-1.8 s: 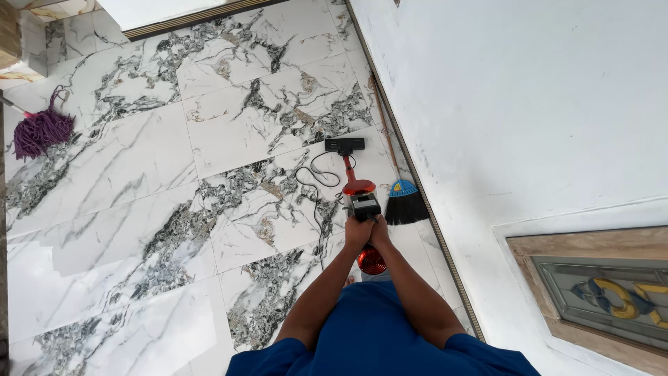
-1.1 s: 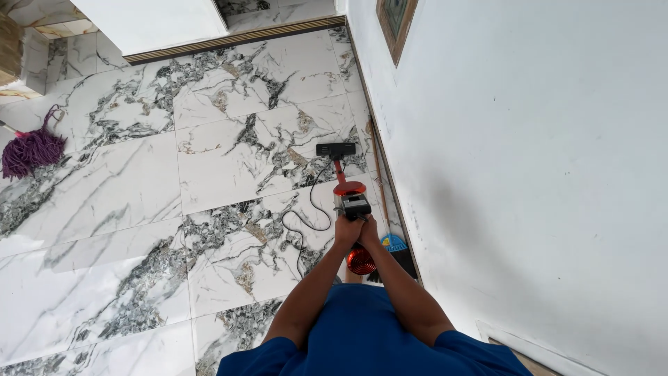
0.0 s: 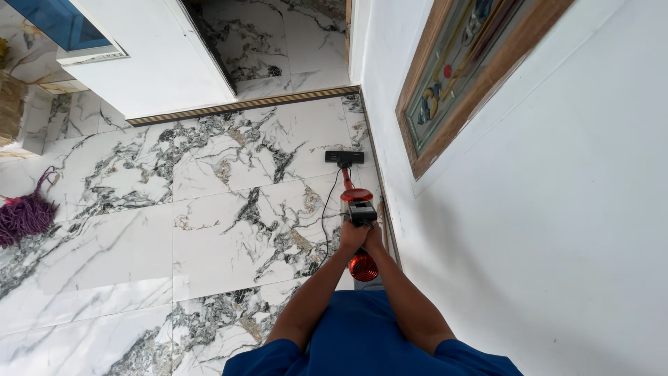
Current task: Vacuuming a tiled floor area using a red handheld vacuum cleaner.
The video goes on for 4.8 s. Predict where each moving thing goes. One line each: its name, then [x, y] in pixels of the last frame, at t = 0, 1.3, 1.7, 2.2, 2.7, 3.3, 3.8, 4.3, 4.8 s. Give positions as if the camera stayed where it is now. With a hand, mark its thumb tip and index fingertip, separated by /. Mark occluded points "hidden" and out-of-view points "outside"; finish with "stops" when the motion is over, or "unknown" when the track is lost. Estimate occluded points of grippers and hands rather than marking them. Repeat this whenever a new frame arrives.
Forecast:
red corded stick vacuum cleaner: [358, 203] [363, 179] [356, 204] [347, 243] [348, 289] [349, 343] outside outside outside
left hand: [370, 222]/[363, 220] [378, 189]/[375, 193] [371, 217]/[366, 218] [362, 262]/[356, 260] [363, 315]/[350, 304] outside/[352, 358] outside outside outside
right hand: [355, 226]/[361, 221] [367, 197]/[373, 192] [358, 225]/[363, 220] [348, 263]/[354, 258] [347, 315]/[356, 302] [349, 363]/[356, 352] outside outside outside

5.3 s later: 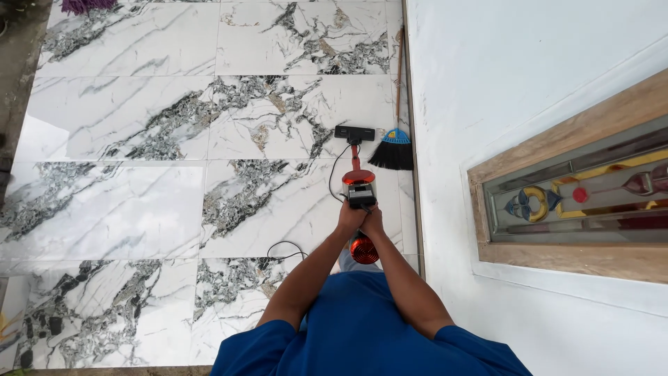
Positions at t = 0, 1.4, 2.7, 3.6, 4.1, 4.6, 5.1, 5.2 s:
red corded stick vacuum cleaner: [359, 185] [360, 133] [354, 41] outside outside outside outside outside
left hand: [376, 203]/[367, 195] [378, 142]/[369, 138] [372, 38]/[361, 41] outside outside outside outside outside
right hand: [355, 212]/[361, 207] [362, 159]/[367, 151] [356, 73]/[360, 70] [349, 8]/[351, 3] outside outside outside outside

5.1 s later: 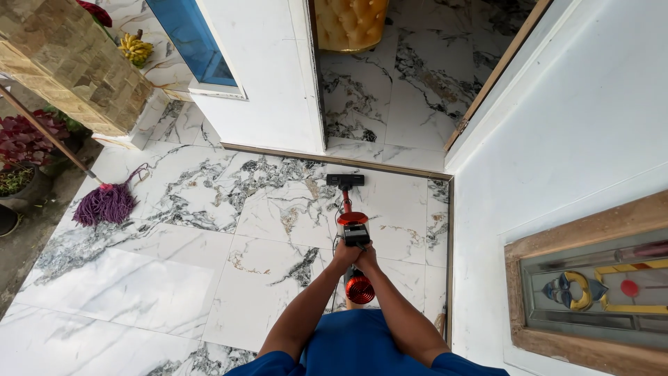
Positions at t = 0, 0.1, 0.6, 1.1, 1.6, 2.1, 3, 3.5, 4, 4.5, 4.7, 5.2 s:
red corded stick vacuum cleaner: [354, 226] [355, 223] [362, 220] [356, 232] [337, 258] [306, 294] outside outside outside outside outside outside
left hand: [369, 242]/[363, 238] [372, 241]/[364, 238] [376, 240]/[372, 229] [364, 257]/[362, 246] [342, 286]/[339, 274] [305, 324]/[306, 313] outside outside outside outside outside outside
right hand: [346, 251]/[354, 240] [348, 249]/[355, 242] [356, 240]/[358, 233] [343, 253]/[347, 245] [324, 276]/[330, 270] [297, 314]/[306, 308] outside outside outside outside outside outside

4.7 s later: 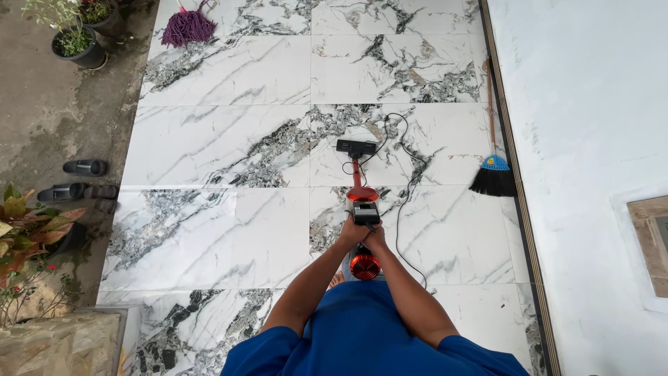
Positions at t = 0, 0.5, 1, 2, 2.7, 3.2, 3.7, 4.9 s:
red corded stick vacuum cleaner: [363, 203] [360, 197] [359, 162] [354, 63] [348, 20] outside outside outside
left hand: [380, 222]/[367, 214] [378, 213]/[368, 208] [377, 173]/[369, 171] [369, 58]/[363, 64] [361, 13]/[356, 18] outside outside outside
right hand: [358, 227]/[361, 224] [358, 225]/[363, 221] [356, 192]/[361, 184] [352, 95]/[356, 93] [344, 52]/[349, 50] [350, 22]/[352, 24] [349, 3]/[351, 6] [341, 9]/[341, 9]

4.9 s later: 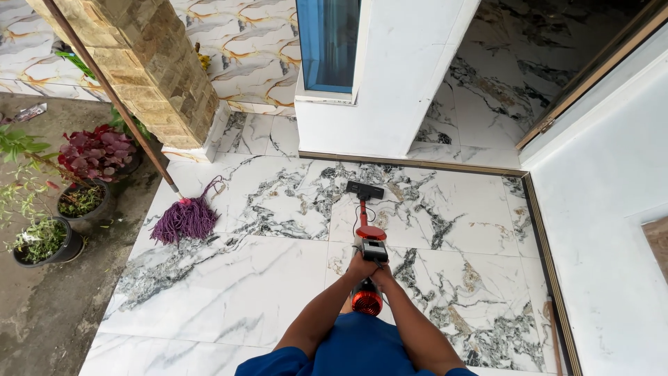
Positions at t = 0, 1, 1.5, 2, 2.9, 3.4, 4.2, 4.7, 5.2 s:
red corded stick vacuum cleaner: [371, 240] [337, 327] outside outside outside outside outside outside outside
left hand: [388, 262]/[375, 252] [346, 366]/[343, 352] outside outside outside outside outside outside outside
right hand: [363, 265]/[363, 261] [328, 349]/[331, 343] outside outside outside outside outside outside outside

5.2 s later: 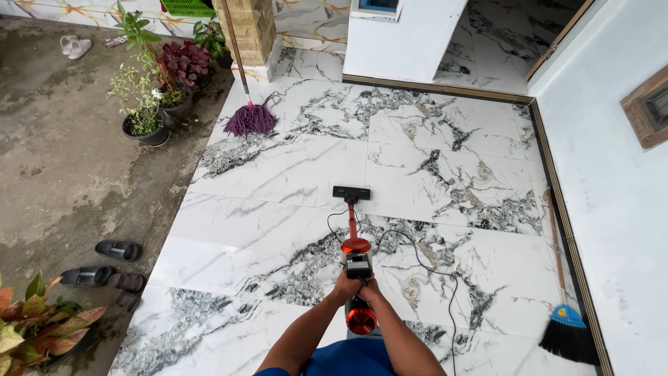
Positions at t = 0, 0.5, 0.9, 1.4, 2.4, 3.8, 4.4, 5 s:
red corded stick vacuum cleaner: [357, 254] [352, 195] [356, 165] [360, 125] [369, 82] [349, 98] [345, 140] [334, 165]
left hand: [373, 275]/[368, 270] [364, 202]/[361, 201] [369, 169]/[366, 169] [371, 128]/[366, 130] [380, 78]/[376, 84] [355, 101]/[354, 102] [352, 144]/[351, 144] [339, 175]/[342, 172]
right hand: [351, 283]/[352, 276] [346, 217]/[348, 214] [352, 191]/[353, 189] [355, 148]/[357, 147] [364, 102]/[365, 105] [343, 117]/[343, 118] [343, 162]/[342, 162] [329, 184]/[330, 183]

